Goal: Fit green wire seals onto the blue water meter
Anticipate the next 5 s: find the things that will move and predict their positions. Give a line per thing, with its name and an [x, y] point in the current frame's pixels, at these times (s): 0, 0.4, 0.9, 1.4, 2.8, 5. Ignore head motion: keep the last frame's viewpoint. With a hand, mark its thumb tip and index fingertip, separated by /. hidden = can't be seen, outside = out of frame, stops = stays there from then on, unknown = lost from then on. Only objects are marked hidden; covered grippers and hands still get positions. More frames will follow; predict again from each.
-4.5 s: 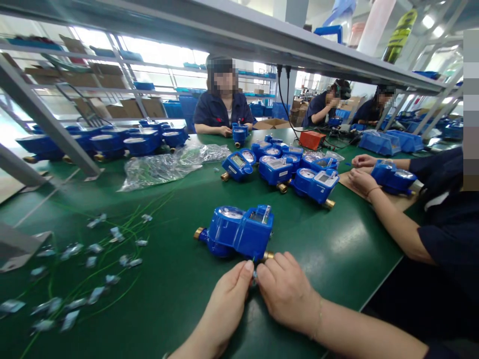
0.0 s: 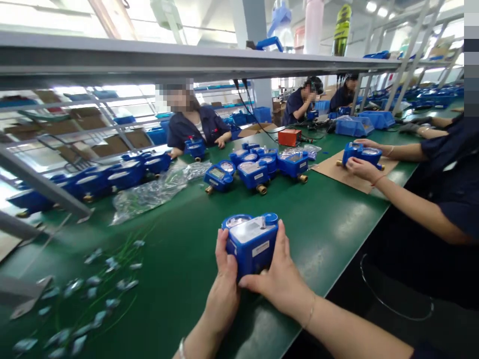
blue water meter: [251, 244] [204, 268] [201, 267] [200, 271] [210, 255] [210, 255]
right hand: [244, 282]/[282, 223] [199, 319]/[232, 236] [193, 320]/[228, 236] [198, 319]/[228, 240] [241, 285]/[254, 245] unknown

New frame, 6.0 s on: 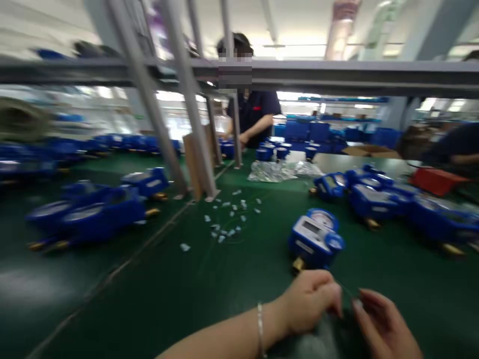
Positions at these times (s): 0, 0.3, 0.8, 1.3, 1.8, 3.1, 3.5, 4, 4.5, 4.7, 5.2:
green wire seal: [350, 297] [363, 283] [356, 288] [355, 289] [354, 292] [344, 290] [344, 287] [340, 282] [337, 292] [336, 291] [331, 282]
left hand: [348, 290]/[344, 318] [348, 280]/[344, 287] [344, 283]/[337, 298] [342, 284]/[338, 298] [343, 289]/[341, 303] [342, 282]/[348, 294] [341, 280]/[347, 289] [338, 278]/[345, 282] [339, 279]/[334, 306] [337, 278]/[334, 302] [334, 270]/[331, 294]
right hand: [351, 296]/[355, 292] [370, 279]/[371, 274] [366, 282]/[366, 282] [365, 286]/[365, 285] [364, 293]/[363, 289] [346, 288]/[347, 308] [344, 287]/[341, 306] [344, 285]/[343, 300] [341, 300]/[344, 314] [339, 292]/[342, 308] [336, 283]/[330, 297]

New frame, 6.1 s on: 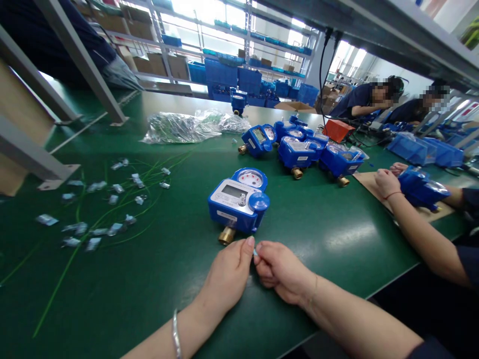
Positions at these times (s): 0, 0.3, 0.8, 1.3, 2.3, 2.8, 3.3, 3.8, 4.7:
blue water meter: [238, 202] [238, 202] [238, 202] [238, 202] [238, 202] [265, 204] [263, 205] [257, 195] [257, 195]
green wire seal: [254, 252] [254, 250] [253, 245] [254, 241] hidden hidden hidden hidden hidden
green wire seal: [93, 243] [93, 243] [93, 243] [93, 243] [93, 243] [93, 243] [180, 239] [248, 236] [290, 204]
left hand: [255, 239]/[254, 261] [254, 236]/[252, 260] [253, 232]/[253, 255] [254, 232]/[255, 251] [214, 215]/[216, 222] [256, 253]/[259, 227] [139, 236]/[131, 239] [236, 252]/[233, 262] [267, 217]/[270, 219]
right hand: [259, 247]/[255, 264] [258, 256]/[257, 264] [258, 252]/[256, 256] [259, 243]/[256, 253] [253, 231]/[269, 201] [300, 194]/[290, 193] [294, 179]/[290, 179] [265, 240]/[251, 236] [308, 197]/[306, 200]

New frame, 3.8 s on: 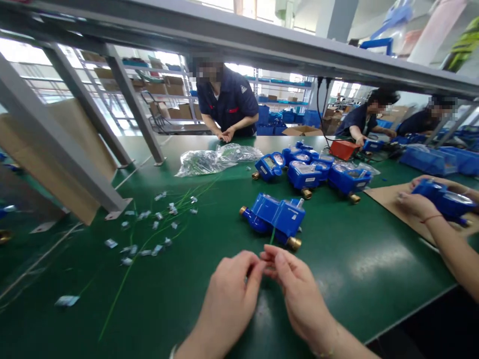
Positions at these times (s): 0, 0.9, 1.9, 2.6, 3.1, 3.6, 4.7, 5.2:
green wire seal: [267, 254] [303, 222] [297, 220] [289, 235] [306, 239] [309, 282] [310, 255] [310, 256]
left hand: [258, 264]/[255, 274] [283, 234]/[286, 237] [284, 237]/[288, 237] [282, 239]/[287, 243] [287, 271]/[298, 280] [286, 244]/[290, 255] [294, 251]/[291, 261] [293, 252]/[291, 262]
right hand: [281, 253]/[269, 251] [316, 214]/[316, 218] [300, 209]/[303, 213] [297, 225]/[290, 222] [310, 250]/[310, 244] [310, 281]/[313, 261] [311, 258]/[318, 235] [307, 260]/[314, 239]

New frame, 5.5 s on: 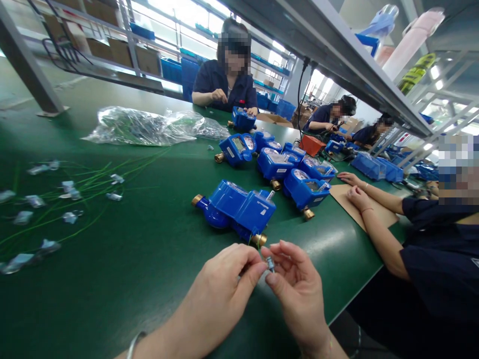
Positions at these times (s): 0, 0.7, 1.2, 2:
green wire seal: [270, 264] [264, 263] [265, 264] [261, 264]
left hand: [263, 264]/[259, 276] [267, 256]/[262, 261] [268, 260]/[269, 260] [262, 258]/[266, 274]
right hand: [270, 278]/[283, 247] [256, 274]/[264, 246] [269, 278]/[261, 272] [266, 263]/[262, 283]

